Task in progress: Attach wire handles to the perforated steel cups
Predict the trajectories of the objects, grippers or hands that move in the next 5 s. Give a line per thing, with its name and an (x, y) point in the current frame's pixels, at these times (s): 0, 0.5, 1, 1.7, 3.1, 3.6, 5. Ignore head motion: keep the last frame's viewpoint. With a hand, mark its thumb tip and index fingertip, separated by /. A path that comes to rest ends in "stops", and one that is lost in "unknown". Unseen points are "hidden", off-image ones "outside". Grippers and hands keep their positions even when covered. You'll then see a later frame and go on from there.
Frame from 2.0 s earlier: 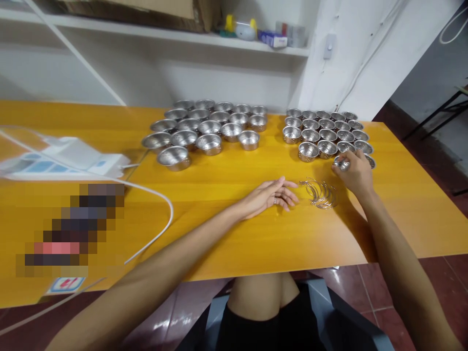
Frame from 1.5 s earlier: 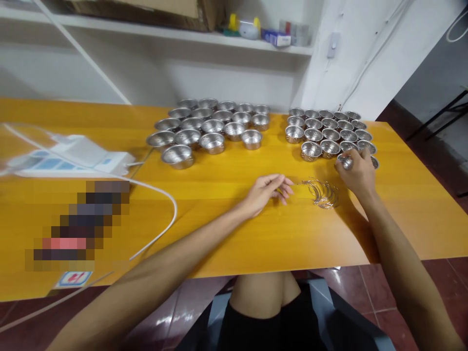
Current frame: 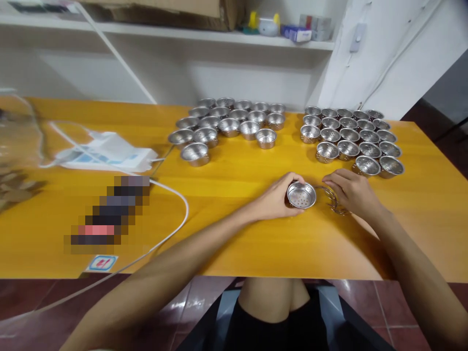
curved wire handle: (325, 188) (315, 192) (307, 196) (313, 196) (311, 184) (311, 190) (309, 193)
left hand: (304, 212)/(303, 187) (305, 224)/(309, 184) (305, 224)/(311, 188) (306, 222)/(308, 191) (303, 186)/(307, 190) (302, 182)/(308, 190) (302, 189)/(309, 187)
right hand: (326, 182)/(320, 186) (310, 191)/(309, 193) (310, 196)/(313, 198) (310, 192)/(309, 191) (314, 180)/(315, 196) (312, 185)/(322, 204) (306, 195)/(319, 211)

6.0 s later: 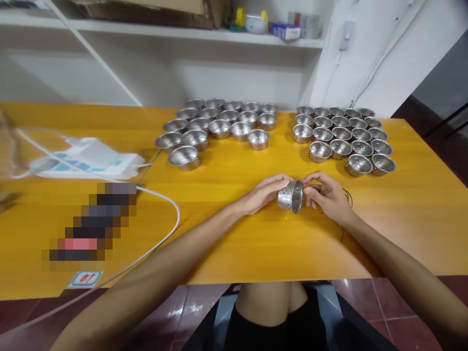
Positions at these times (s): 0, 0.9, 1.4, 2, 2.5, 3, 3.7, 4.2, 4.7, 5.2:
perforated steel cup: (291, 196) (334, 165) stops
perforated steel cup: (258, 138) (258, 138) (258, 138) (258, 141) (276, 171) (294, 197) (299, 210) (301, 208) stops
curved wire handle: (303, 190) (340, 167) hidden hidden hidden hidden hidden hidden hidden hidden
curved wire handle: hidden hidden hidden hidden (319, 203) (311, 187) (305, 194) (306, 201) (308, 196) (314, 200)
left hand: (292, 181)/(294, 187) (286, 173)/(301, 181) (288, 175)/(300, 182) (262, 167)/(263, 138) (281, 182)/(281, 165) (297, 215)/(300, 174) (300, 232)/(309, 194) (301, 229)/(302, 199) (305, 228)/(300, 196) (305, 223)/(298, 194)
right hand: (303, 189)/(304, 186) (339, 165)/(339, 168) (330, 170)/(339, 158) (339, 204)/(346, 199) (337, 216)/(322, 213) (311, 187)/(310, 186) (303, 197)/(306, 198) (305, 197)/(307, 199) (304, 194)/(307, 193) (314, 187)/(310, 198)

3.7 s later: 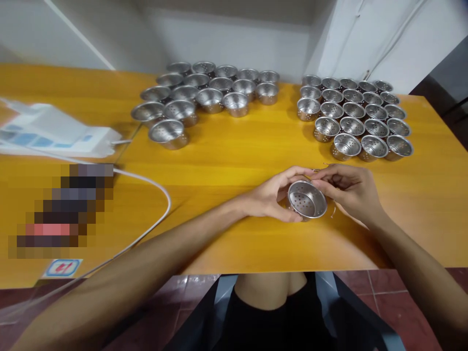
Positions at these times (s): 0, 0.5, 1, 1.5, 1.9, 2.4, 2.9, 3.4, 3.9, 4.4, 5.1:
perforated steel cup: (306, 199) (309, 197) (308, 196) (308, 193) (306, 192) (305, 194) (302, 188) (300, 185) (300, 186) (300, 185) (305, 193)
curved wire handle: (312, 179) (312, 187) (314, 182) (323, 186) (325, 185) (319, 185) (316, 181) (313, 185) (312, 185) (312, 185) (308, 182)
left hand: (305, 223)/(316, 180) (306, 220)/(307, 185) (310, 218)/(304, 182) (311, 212)/(302, 179) (307, 205)/(301, 175) (307, 200)/(301, 181) (306, 179)/(298, 181) (303, 176)/(298, 179) (303, 177)/(297, 178) (302, 177)/(298, 177) (307, 173)/(309, 185)
right hand: (310, 184)/(312, 184) (311, 183)/(312, 185) (310, 179)/(313, 178) (323, 172)/(316, 184) (324, 183)/(313, 172) (325, 185)/(319, 195) (325, 181)/(324, 199) (314, 186)/(323, 204) (311, 188)/(324, 203) (311, 190)/(322, 205) (308, 180)/(322, 180)

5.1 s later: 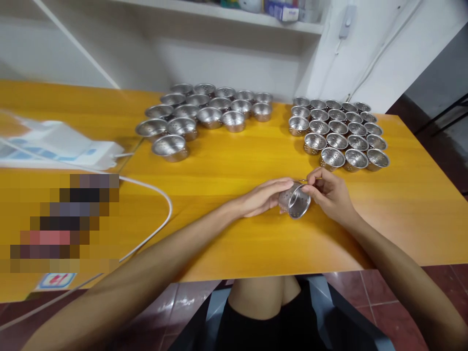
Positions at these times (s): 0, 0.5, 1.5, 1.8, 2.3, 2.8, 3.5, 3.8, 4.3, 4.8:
perforated steel cup: (295, 200) (306, 169) (310, 159) stops
perforated steel cup: (170, 148) (170, 148) (170, 148) (170, 148) (170, 148) (192, 145) (271, 172) (262, 182) (271, 188) (270, 185)
curved wire handle: (298, 190) (312, 171) hidden hidden hidden hidden hidden hidden hidden hidden
curved wire handle: hidden hidden hidden hidden hidden hidden (298, 160) (307, 181) (305, 184) (304, 178)
left hand: (297, 183)/(300, 193) (292, 185)/(290, 178) (295, 202)/(307, 176) (297, 203)/(308, 174) (241, 158)/(242, 140) (220, 158)/(207, 143) (273, 188)/(271, 160) (262, 207)/(269, 170) (268, 214)/(278, 177) (279, 209)/(278, 172)
right hand: (298, 188)/(311, 189) (312, 167)/(316, 168) (319, 186)/(324, 183) (320, 192)/(319, 192) (317, 192)/(312, 192) (317, 190)/(311, 188) (299, 169)/(295, 168) (311, 186)/(303, 188) (305, 185)/(299, 184) (304, 179)/(303, 177)

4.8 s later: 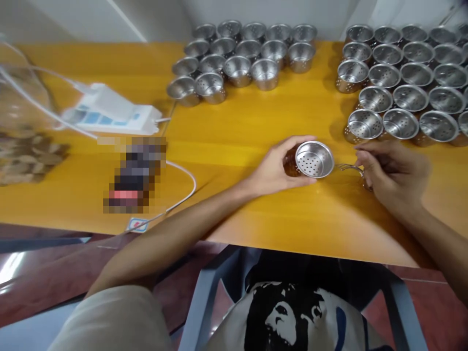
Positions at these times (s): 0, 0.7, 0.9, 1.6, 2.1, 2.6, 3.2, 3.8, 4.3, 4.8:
perforated steel cup: (314, 160) (314, 160) (314, 158) (305, 159) (308, 156) (315, 157) (324, 172) (325, 171) (323, 166) (315, 168)
curved wire handle: (358, 153) (347, 164) (349, 164) (343, 160) (339, 161) (334, 168) (327, 177) (327, 174) (325, 170) (328, 173)
left hand: (321, 187)/(322, 142) (319, 187)/(320, 138) (318, 189)/(318, 137) (311, 170)/(313, 140) (314, 172)/(312, 141) (317, 177)/(322, 142) (323, 189)/(336, 149) (323, 188)/(333, 148) (320, 181)/(332, 144) (319, 185)/(328, 145)
right hand: (359, 154)/(356, 151) (346, 160)/(338, 157) (348, 158)/(341, 156) (342, 164)/(339, 161) (343, 165)/(338, 164) unknown

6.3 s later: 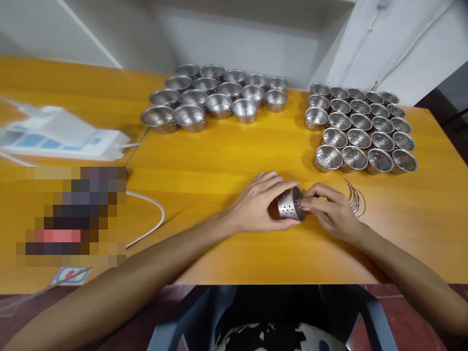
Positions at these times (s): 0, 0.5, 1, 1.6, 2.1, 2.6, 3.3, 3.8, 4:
right hand: (306, 203)/(299, 211) (301, 209)/(304, 217) (301, 210)/(305, 218) (301, 211)/(305, 218) (302, 215)/(302, 220) (300, 216)/(304, 223) (298, 214)/(304, 222) (299, 215)/(303, 221) (300, 210)/(299, 212)

